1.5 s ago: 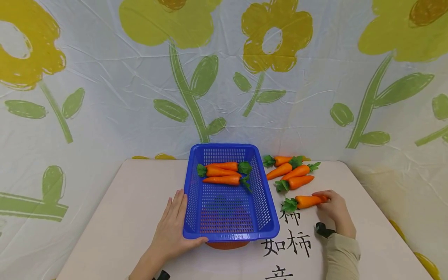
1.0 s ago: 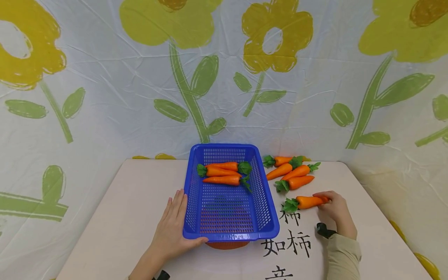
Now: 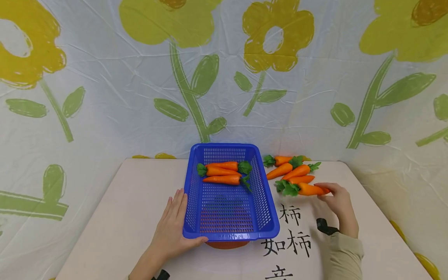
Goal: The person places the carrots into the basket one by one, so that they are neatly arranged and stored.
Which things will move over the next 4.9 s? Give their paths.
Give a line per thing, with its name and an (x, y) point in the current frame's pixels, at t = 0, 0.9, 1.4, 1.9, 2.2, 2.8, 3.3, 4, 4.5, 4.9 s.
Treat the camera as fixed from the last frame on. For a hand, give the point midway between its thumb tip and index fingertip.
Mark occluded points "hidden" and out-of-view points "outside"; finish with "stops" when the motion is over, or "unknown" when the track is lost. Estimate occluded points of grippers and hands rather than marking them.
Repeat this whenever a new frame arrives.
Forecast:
orange toy carrot with green leaves: (308, 190) (301, 157) (278, 141) (242, 142) (227, 150) (217, 179) (216, 186) stops
right hand: (320, 191) (314, 162) (292, 146) (258, 144) (243, 153) (231, 175) (230, 181) (231, 180) (239, 170) (263, 155)

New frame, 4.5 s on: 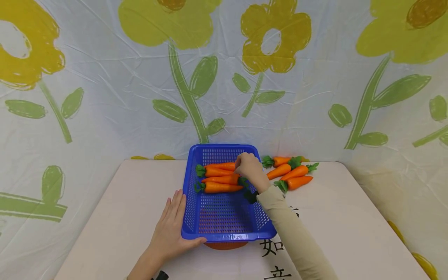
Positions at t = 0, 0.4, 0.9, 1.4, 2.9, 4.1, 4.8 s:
plump red-orange toy carrot with green leaves: (296, 183) (296, 183) (296, 183) (296, 183) (296, 184) (295, 157) (271, 143)
right hand: (237, 171) (262, 155) (300, 154) (312, 172) (310, 183) (309, 160) (285, 148)

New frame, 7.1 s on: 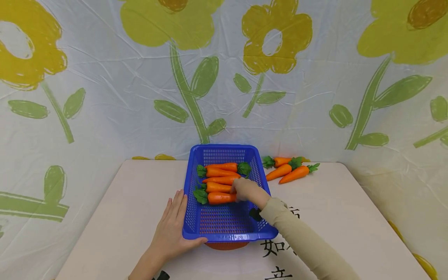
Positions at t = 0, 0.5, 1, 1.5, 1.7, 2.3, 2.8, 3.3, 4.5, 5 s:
right hand: (232, 199) (233, 203) (233, 201) (235, 195) (236, 188) (256, 159) (286, 142) (307, 156) (308, 176) (308, 178)

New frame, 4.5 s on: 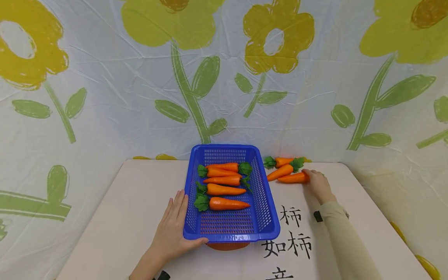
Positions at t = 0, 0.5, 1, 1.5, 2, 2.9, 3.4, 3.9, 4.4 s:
orange toy carrot with green leaves: (296, 178) (296, 180) (297, 179) (297, 163) (290, 152) (253, 149) (235, 165) (230, 181) (229, 194)
right hand: (309, 176) (309, 178) (310, 179) (309, 165) (300, 153) (265, 152) (249, 166) (245, 181) (231, 184)

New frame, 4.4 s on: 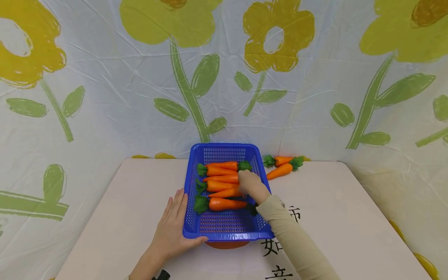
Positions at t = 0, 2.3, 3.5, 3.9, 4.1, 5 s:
orange toy carrot with green leaves: (282, 170) (282, 170) (282, 170) (282, 170) (283, 169) (294, 173)
right hand: (230, 183) (243, 184) (288, 164) (282, 172) (274, 177) (292, 190)

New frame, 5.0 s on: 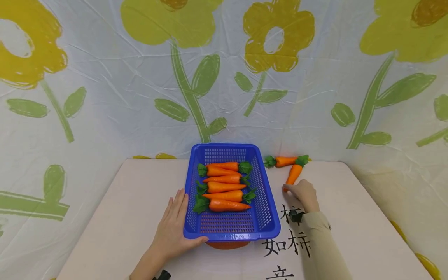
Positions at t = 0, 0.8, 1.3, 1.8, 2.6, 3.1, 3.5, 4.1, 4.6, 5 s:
orange toy carrot with green leaves: (295, 173) (300, 177) (302, 175) (304, 174) (291, 154) (264, 151) (240, 168) (223, 207) (224, 224) (225, 225)
right hand: (292, 190) (306, 198) unknown

